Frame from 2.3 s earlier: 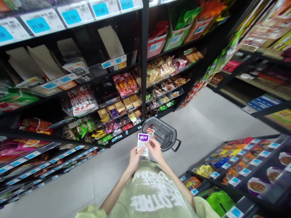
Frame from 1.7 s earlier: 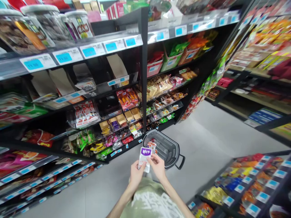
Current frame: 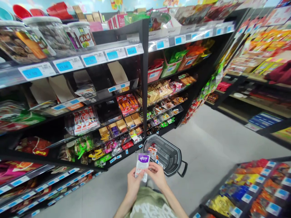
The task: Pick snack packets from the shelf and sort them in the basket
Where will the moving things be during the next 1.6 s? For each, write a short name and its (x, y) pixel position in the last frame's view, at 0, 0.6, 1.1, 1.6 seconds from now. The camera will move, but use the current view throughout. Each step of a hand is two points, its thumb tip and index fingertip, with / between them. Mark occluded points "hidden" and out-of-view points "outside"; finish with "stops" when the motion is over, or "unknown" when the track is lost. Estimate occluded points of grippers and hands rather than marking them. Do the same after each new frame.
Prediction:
white and purple snack packet: (142, 166) (142, 167) (148, 162) (153, 169)
left hand: (144, 171)/(144, 169) (144, 171)/(144, 168) (145, 177)/(147, 167) (150, 184)/(157, 184)
right hand: (145, 169)/(146, 165) (146, 169)/(146, 166) (148, 168)/(148, 158) (159, 162)/(147, 164)

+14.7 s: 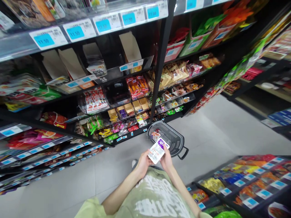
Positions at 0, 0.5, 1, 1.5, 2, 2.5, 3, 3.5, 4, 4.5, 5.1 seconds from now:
white and purple snack packet: (158, 151) (157, 151) (157, 152) (158, 154) (159, 153) (159, 153) (158, 152) (157, 150) (155, 149) (154, 149) (150, 150)
left hand: (150, 149)/(155, 152) (151, 151)/(154, 153) (151, 150)/(158, 157) (156, 155)/(158, 164) (157, 156)/(156, 166) (160, 162)/(160, 163) (160, 162)/(159, 163) (156, 156)/(155, 162) (150, 155)/(150, 148) (152, 155)/(153, 147) (147, 150)/(152, 150)
right hand: (163, 145)/(160, 145) (161, 150)/(158, 145) (159, 148)/(157, 148) (161, 148)/(159, 150) (163, 148)/(160, 149) (163, 147)/(160, 147) (161, 147)/(159, 147) (161, 146)/(159, 147) (159, 146)/(157, 145) (160, 146)/(154, 145) (154, 150)/(154, 147)

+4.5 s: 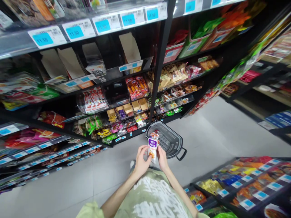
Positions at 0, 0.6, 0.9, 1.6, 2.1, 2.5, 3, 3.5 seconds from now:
white and purple snack packet: (152, 150) (149, 151) (149, 151) (148, 150) (149, 149) (149, 148) (148, 147) (146, 157)
left hand: (150, 156)/(151, 148) (146, 150)/(150, 150) (146, 151)/(149, 151) (143, 150)/(148, 150) (152, 157)/(145, 146) (152, 156)/(145, 146) (150, 154)/(143, 145) (144, 151)/(146, 150)
right hand: (158, 146)/(153, 146) (152, 151)/(152, 148) (153, 151)/(152, 148) (152, 151)/(152, 148) (153, 151)/(151, 151) (154, 150)/(155, 157) (154, 148)/(153, 154) (149, 153)/(147, 157)

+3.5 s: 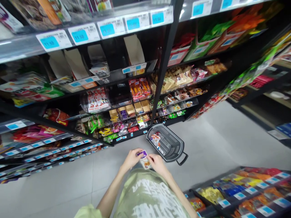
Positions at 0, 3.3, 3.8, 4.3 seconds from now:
right hand: (148, 156)/(146, 159) (180, 144)/(177, 143) (179, 161)/(179, 164) (171, 159)/(177, 162)

